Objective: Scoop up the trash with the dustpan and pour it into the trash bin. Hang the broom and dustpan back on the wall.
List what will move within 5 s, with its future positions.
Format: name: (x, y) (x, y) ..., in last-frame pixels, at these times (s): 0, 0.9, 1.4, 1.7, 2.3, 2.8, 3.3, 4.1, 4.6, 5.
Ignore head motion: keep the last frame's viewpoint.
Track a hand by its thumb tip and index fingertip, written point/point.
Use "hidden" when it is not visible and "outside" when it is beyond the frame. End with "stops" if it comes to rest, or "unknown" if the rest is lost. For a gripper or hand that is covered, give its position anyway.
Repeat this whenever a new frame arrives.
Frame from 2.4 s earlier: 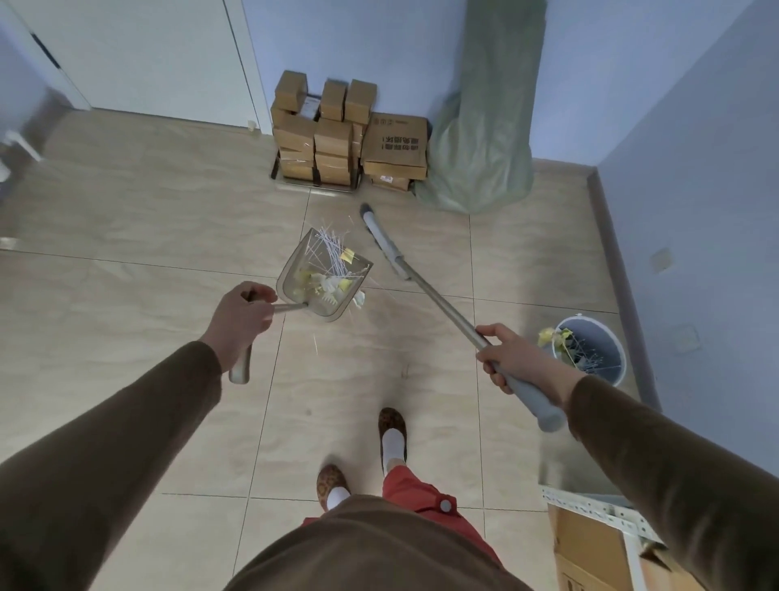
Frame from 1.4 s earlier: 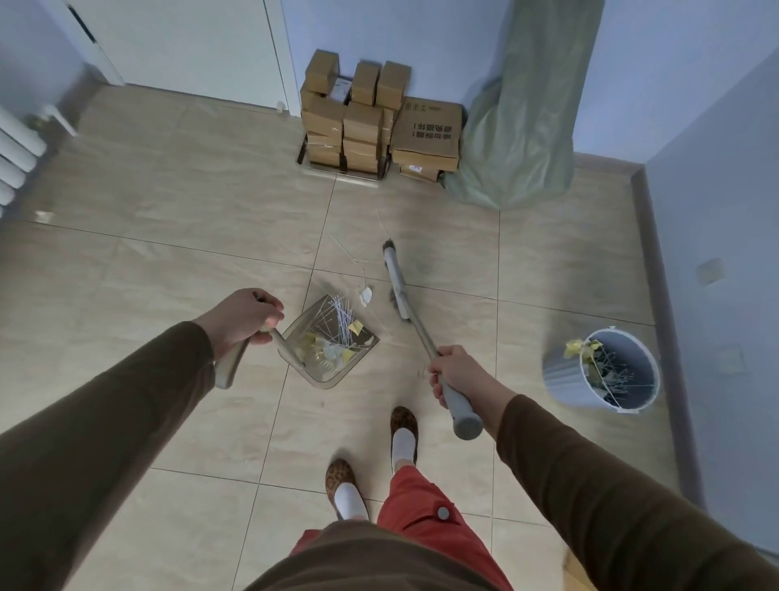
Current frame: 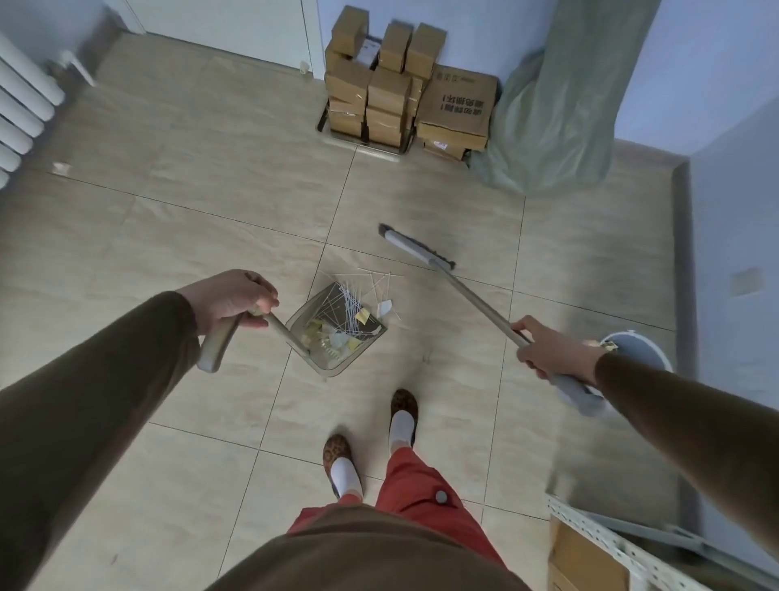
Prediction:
gray long-handled broom: (480, 305) (455, 414) (528, 431) (567, 456) (573, 507) outside outside outside outside outside
translucent long-handled dustpan: (319, 341) (300, 374) (351, 347) (394, 338) (546, 378) (768, 479) outside outside outside (756, 354)
pile of white sticks and yellow paper scraps: (343, 323) (327, 361) (376, 328) (415, 317) (591, 368) outside outside (619, 374) stops
left hand: (265, 316)/(275, 305) (251, 336)/(262, 333) (281, 343)/(295, 332) (331, 336)/(344, 326) (449, 393)/(464, 377) (618, 443)/(638, 435) (649, 486)/(682, 517) (552, 481)/(573, 492) (533, 460)/(564, 473) (509, 431)/(536, 446)
right hand: (524, 352)/(513, 331) (516, 475)/(496, 440) (580, 493)/(564, 465) (608, 525)/(596, 490) (595, 561)/(582, 530) outside outside outside outside outside

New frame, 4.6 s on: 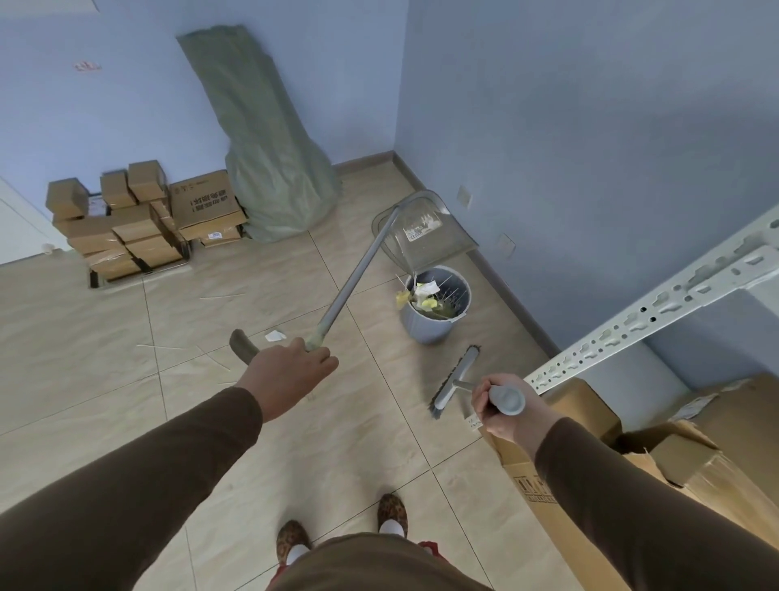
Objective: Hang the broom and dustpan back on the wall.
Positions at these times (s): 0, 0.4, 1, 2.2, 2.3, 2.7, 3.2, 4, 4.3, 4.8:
gray long-handled broom: (467, 386) (455, 384) (287, 388) (202, 339) (197, 327) (173, 265) (179, 328) (233, 340) (170, 421) (173, 417)
translucent long-handled dustpan: (404, 232) (327, 217) (157, 385) (93, 398) (94, 393) (86, 387) (56, 418) (22, 474) (30, 475) (37, 495)
white paper scrap: (275, 335) (275, 335) (275, 335) (193, 333) (172, 329) (126, 324) (97, 330) (91, 383) (78, 420) (54, 487)
left hand: (290, 368)/(318, 360) (253, 359)/(275, 354) (104, 395)/(113, 391) outside outside outside outside outside outside outside
right hand: (477, 388)/(479, 381) (454, 390)/(457, 387) (281, 410)/(280, 410) (218, 363)/(219, 353) (214, 346)/(215, 336) (189, 288)/(191, 281) (231, 327)/(215, 328) (261, 358)/(258, 348) (201, 443)/(200, 430) (204, 447)/(202, 429)

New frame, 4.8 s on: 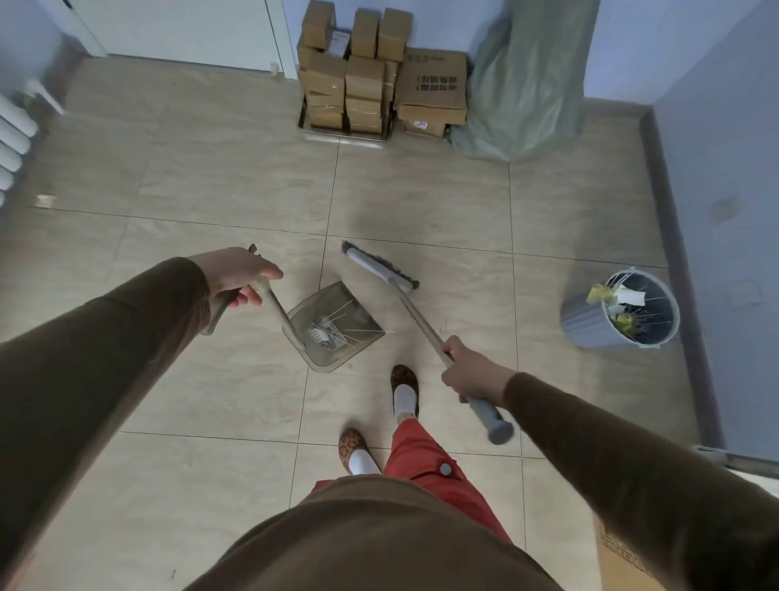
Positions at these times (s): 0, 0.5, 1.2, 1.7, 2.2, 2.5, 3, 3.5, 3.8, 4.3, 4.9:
gray long-handled broom: (425, 327) (443, 372) (625, 372) outside outside outside outside (759, 423) (710, 479) (688, 487) (722, 491)
translucent long-handled dustpan: (314, 338) (319, 358) (499, 264) outside outside outside outside (630, 377) (619, 436) (589, 438) (582, 438)
white paper scrap: (321, 335) (324, 356) (496, 254) outside (777, 347) (618, 284) stops
left hand: (280, 275)/(267, 287) (277, 317)/(274, 312) (446, 339)/(453, 311) (638, 430)/(667, 414) (565, 426)/(583, 423) (569, 417)/(590, 411) (579, 416)/(605, 414) (566, 409)/(579, 396) (583, 409)/(588, 403) (599, 380)/(587, 383) (563, 387)/(555, 382)
right hand: (450, 374)/(442, 351) (487, 419)/(472, 389) (648, 450)/(644, 419) outside outside outside outside (768, 519)/(762, 479) (741, 561)/(723, 522) (700, 533)/(684, 512) (768, 556)/(745, 522)

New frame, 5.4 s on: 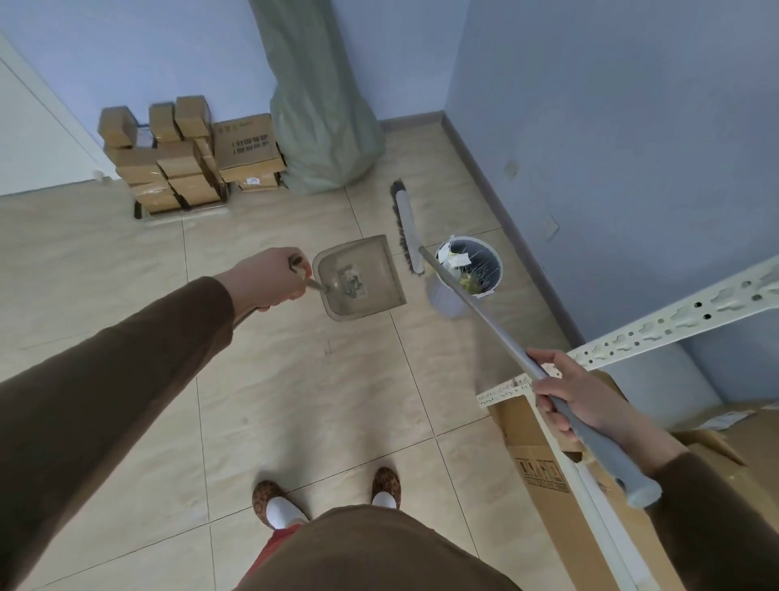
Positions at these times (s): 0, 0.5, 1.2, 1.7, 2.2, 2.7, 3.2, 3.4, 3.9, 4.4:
gray long-handled broom: (493, 324) (555, 304) (580, 320) (589, 292) (482, 133) (449, 36) outside outside outside outside
translucent long-handled dustpan: (341, 283) (395, 198) (459, 211) (421, 174) (355, 142) (347, 74) (403, 1) outside outside outside
left hand: (292, 288)/(307, 279) (342, 271)/(360, 257) (356, 306)/(383, 294) (339, 208)/(359, 203) (329, 97)/(333, 87) outside outside outside outside outside
right hand: (530, 385)/(520, 358) (581, 366)/(578, 338) (598, 368)/(594, 347) (615, 331)/(607, 308) (501, 126)/(495, 131) outside outside outside outside outside

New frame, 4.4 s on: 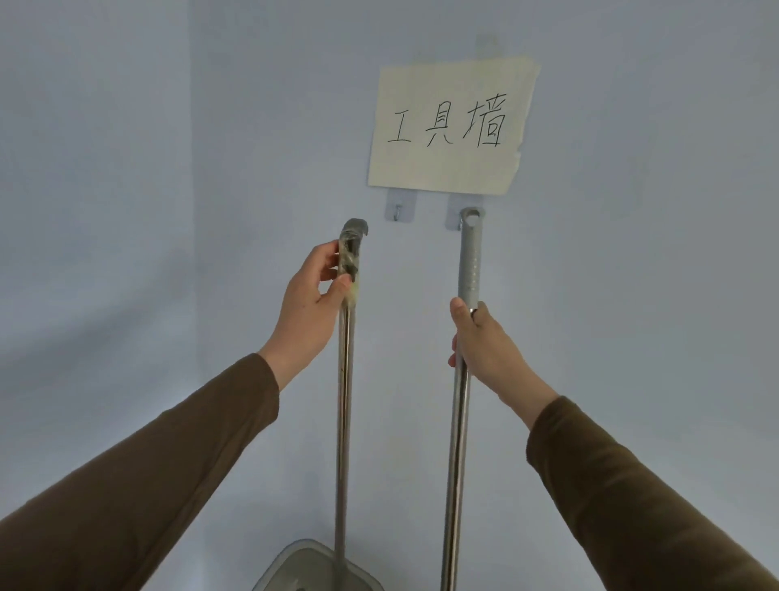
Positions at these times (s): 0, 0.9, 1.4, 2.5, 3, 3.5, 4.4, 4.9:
gray long-handled broom: (460, 408) (442, 374) (440, 398) (442, 374) (442, 369) (441, 370) stops
translucent long-handled dustpan: (342, 475) (347, 400) (333, 434) (351, 398) (357, 390) (354, 394) (349, 390) (346, 394)
left hand: (345, 274)/(350, 249) (374, 248)/(373, 228) (381, 257)/(374, 239) (412, 233)/(401, 221) (411, 243)/(400, 225) (405, 270)/(394, 247) (404, 253)/(396, 245) (399, 270)/(391, 263)
right hand: (457, 297)/(457, 322) (441, 292)/(441, 322) (440, 294)/(441, 320) (440, 296)/(440, 328) (440, 296)/(440, 327) (437, 311)/(452, 333) stops

